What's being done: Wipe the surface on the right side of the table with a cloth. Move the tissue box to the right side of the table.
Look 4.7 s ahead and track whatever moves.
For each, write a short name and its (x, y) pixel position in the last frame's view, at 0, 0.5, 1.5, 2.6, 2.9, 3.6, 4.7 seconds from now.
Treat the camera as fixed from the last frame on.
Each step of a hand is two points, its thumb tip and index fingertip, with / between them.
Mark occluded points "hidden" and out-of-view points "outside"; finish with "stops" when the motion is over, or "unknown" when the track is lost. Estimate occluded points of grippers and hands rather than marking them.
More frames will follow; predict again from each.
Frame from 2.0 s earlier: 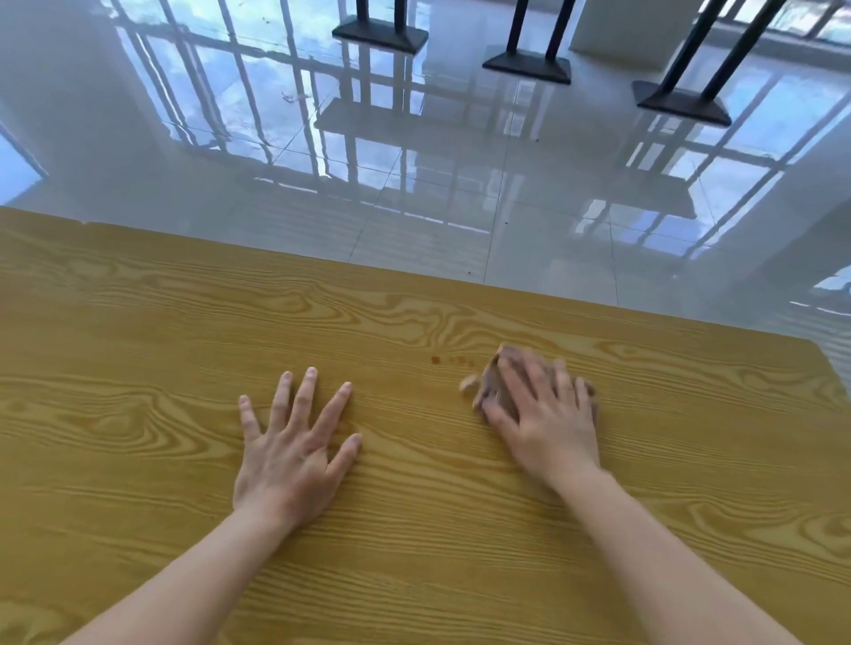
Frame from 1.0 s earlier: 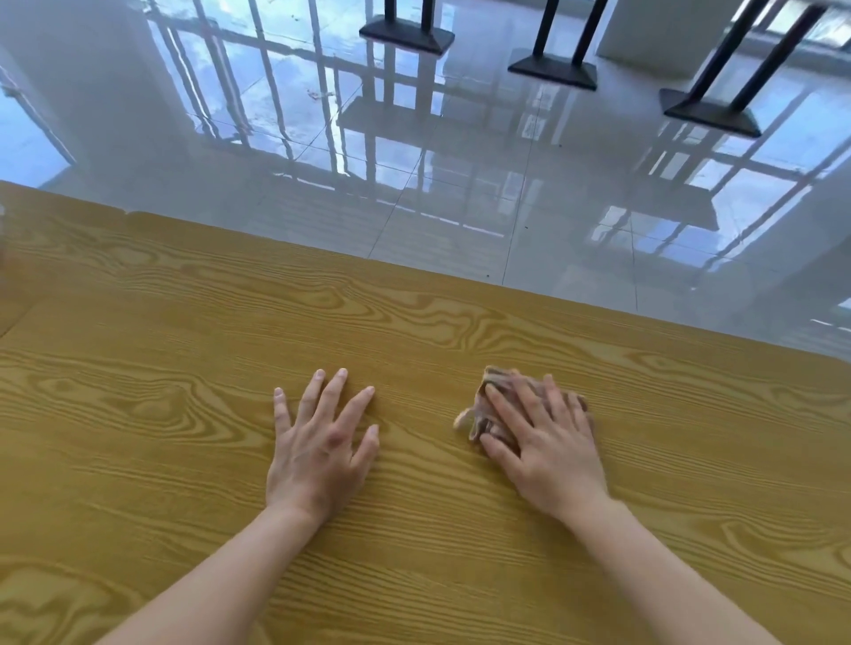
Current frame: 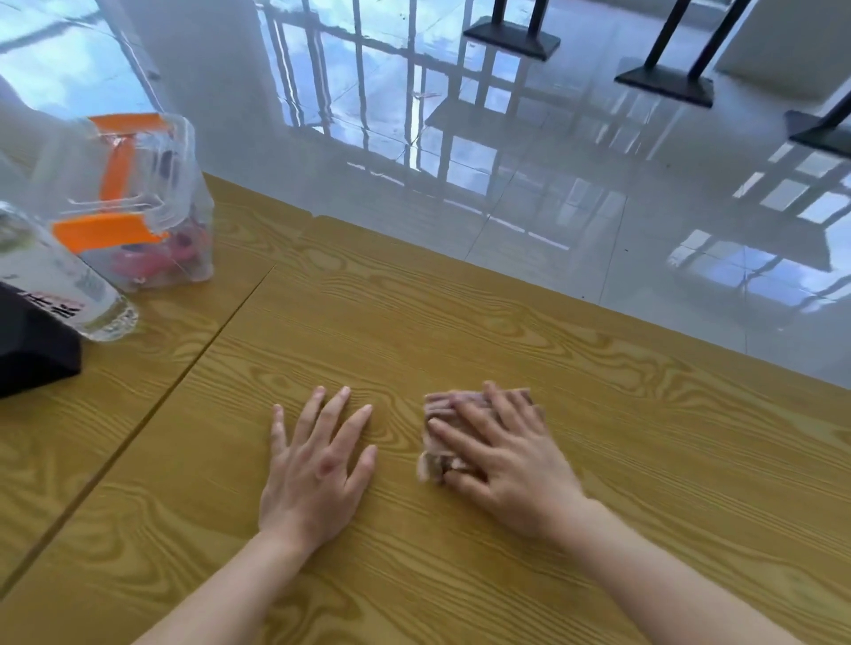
brown cloth: (472, 431) (413, 473) (388, 391) (225, 503) (203, 509) (16, 474) outside
left hand: (372, 450)/(368, 413) (310, 468)/(316, 435) (188, 546)/(217, 488) (209, 497)/(177, 437) (182, 498)/(163, 485) outside outside
right hand: (446, 472)/(435, 418) (379, 515)/(366, 460) (344, 392)/(377, 356) (256, 508)/(267, 454) (238, 497)/(236, 457) (92, 449)/(63, 425) (33, 427)/(33, 395)

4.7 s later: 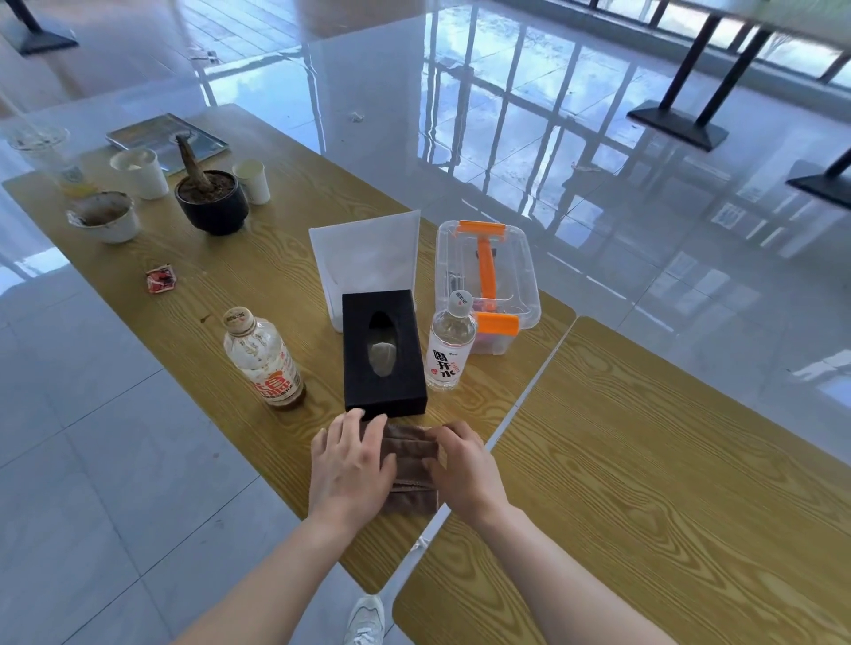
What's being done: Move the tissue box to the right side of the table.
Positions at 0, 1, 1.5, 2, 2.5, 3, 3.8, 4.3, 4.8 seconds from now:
brown cloth: (406, 468) (388, 468) stops
black tissue box: (383, 352) (384, 351) (388, 367) (379, 398) (455, 478) (645, 537) outside outside outside
left hand: (391, 456)/(380, 418) (375, 360)/(341, 346) (376, 368)/(350, 371) (377, 413)/(347, 408) (479, 533)/(450, 516) (742, 625)/(711, 591) outside outside outside
right hand: (428, 457)/(424, 431) (412, 387)/(419, 376) (417, 395)/(419, 386) (427, 452)/(427, 433) (536, 561)/(542, 533) outside outside outside outside

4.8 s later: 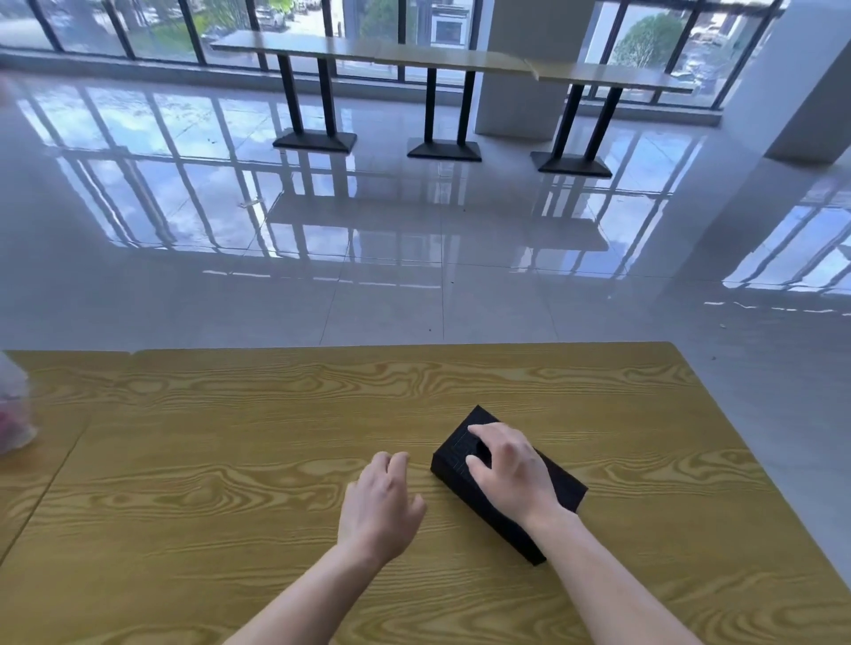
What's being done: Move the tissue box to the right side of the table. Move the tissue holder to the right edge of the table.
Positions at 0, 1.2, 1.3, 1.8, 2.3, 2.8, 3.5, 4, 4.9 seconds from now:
clear water bottle with white label: outside outside outside outside outside outside outside (29, 505) (366, 515)
translucent white plastic holder stand: outside outside outside outside outside outside outside outside (236, 445)
left hand: (419, 487)/(407, 452) (22, 536)/(1, 478) outside outside outside outside outside outside (158, 408)/(190, 391)
right hand: (470, 455)/(473, 424) (98, 492)/(112, 443) (54, 503)/(69, 452) outside outside outside outside outside (360, 481)/(361, 475)

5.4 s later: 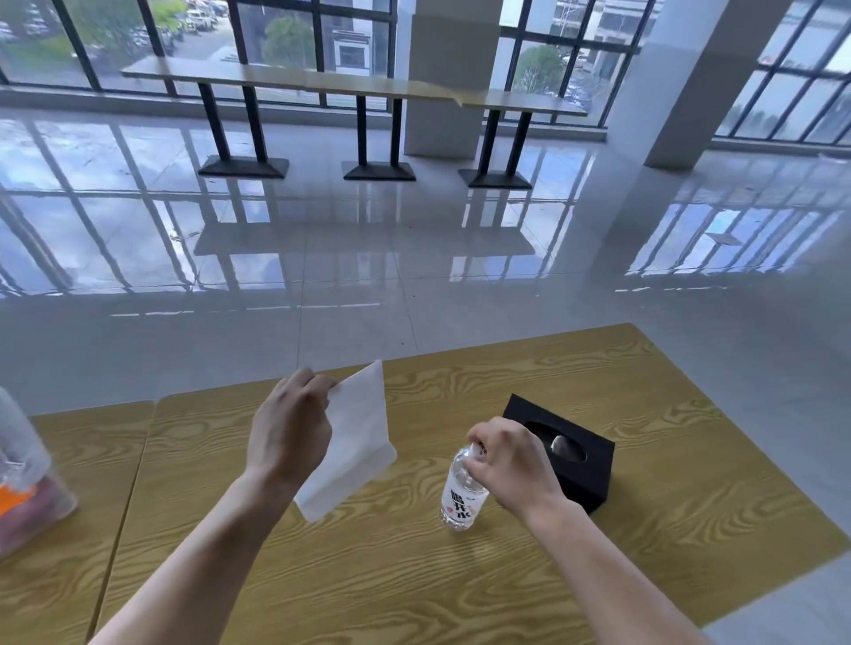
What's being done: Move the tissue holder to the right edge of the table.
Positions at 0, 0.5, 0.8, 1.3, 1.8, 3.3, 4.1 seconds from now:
translucent white plastic holder stand: (346, 440) (348, 447) (363, 437) (386, 380) (487, 344) (678, 350) (678, 346)
left hand: (304, 411)/(328, 391) (310, 418)/(335, 398) (334, 399)/(359, 388) (368, 329)/(378, 322) (463, 294)/(472, 293) (670, 305)/(677, 308) (671, 296)/(669, 288)
right hand: (471, 449)/(469, 437) (457, 453)/(466, 431) (427, 414)/(435, 363) (430, 341)/(427, 336) (532, 312)/(532, 316) (724, 347)/(744, 351) (716, 350)/(729, 352)

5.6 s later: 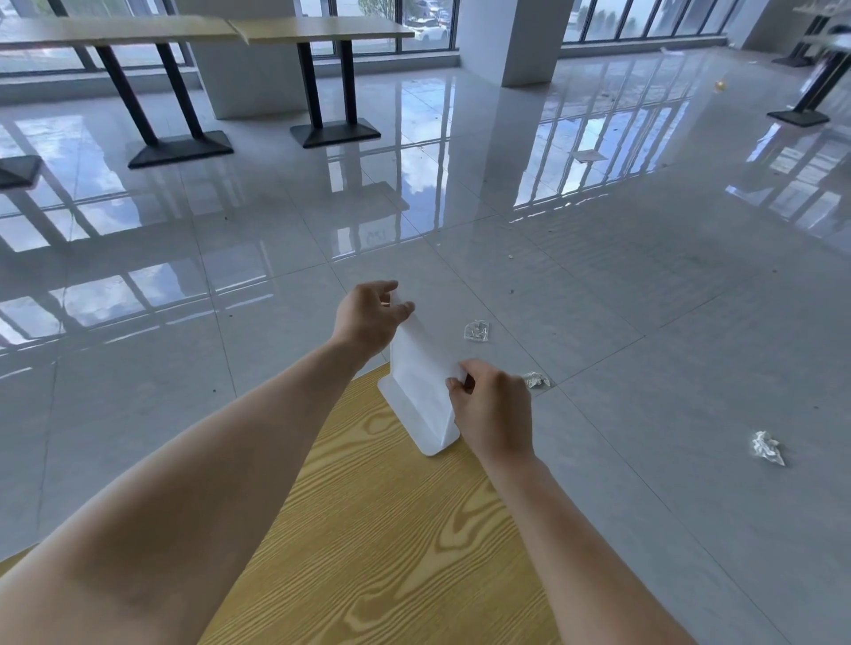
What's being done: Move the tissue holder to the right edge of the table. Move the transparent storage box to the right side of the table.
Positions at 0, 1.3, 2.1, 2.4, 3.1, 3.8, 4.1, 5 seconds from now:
translucent white plastic holder stand: (423, 383) (422, 378) (408, 392) stops
left hand: (413, 304)/(394, 283) (330, 396)/(317, 337) outside unknown
right hand: (455, 384)/(470, 398) (440, 386)/(454, 359) outside/(49, 558) outside unknown

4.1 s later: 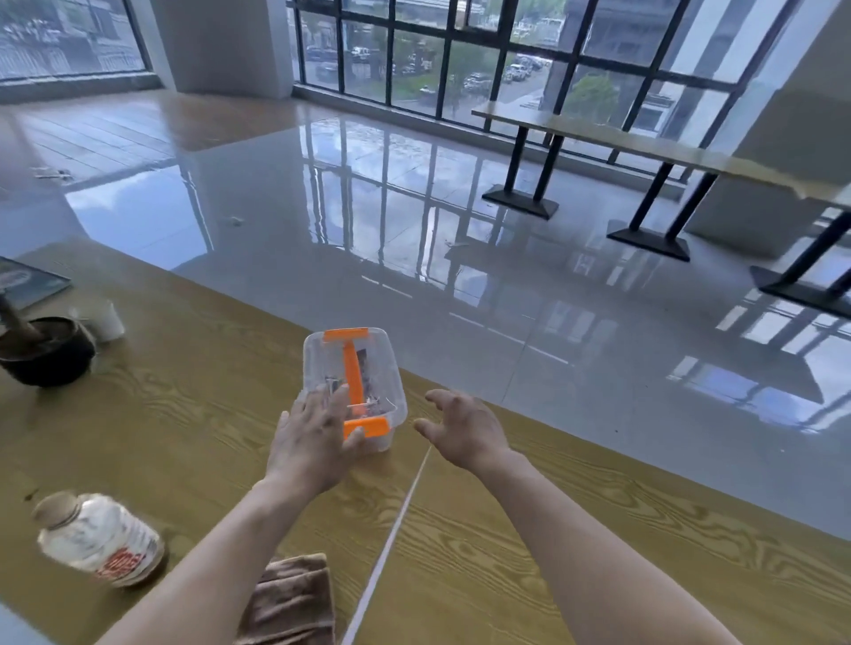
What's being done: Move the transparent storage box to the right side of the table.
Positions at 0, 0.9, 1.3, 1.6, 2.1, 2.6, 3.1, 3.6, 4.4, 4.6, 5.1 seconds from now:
transparent storage box with orange latches: (354, 386) (358, 396) (380, 404) (434, 458) (505, 570) (579, 643) outside outside outside outside outside
left hand: (361, 425)/(344, 387) (331, 381)/(313, 346) (349, 393)/(343, 352) (402, 444)/(402, 392) (472, 541)/(502, 491) (564, 617)/(596, 568) outside/(657, 616) (674, 641)/(680, 576) outside/(684, 575) outside/(689, 579) outside/(695, 579)
right hand: (416, 420)/(427, 395) (387, 375)/(391, 385) (416, 386)/(418, 395) (473, 454)/(473, 466) (549, 605)/(547, 605) outside outside outside outside outside outside

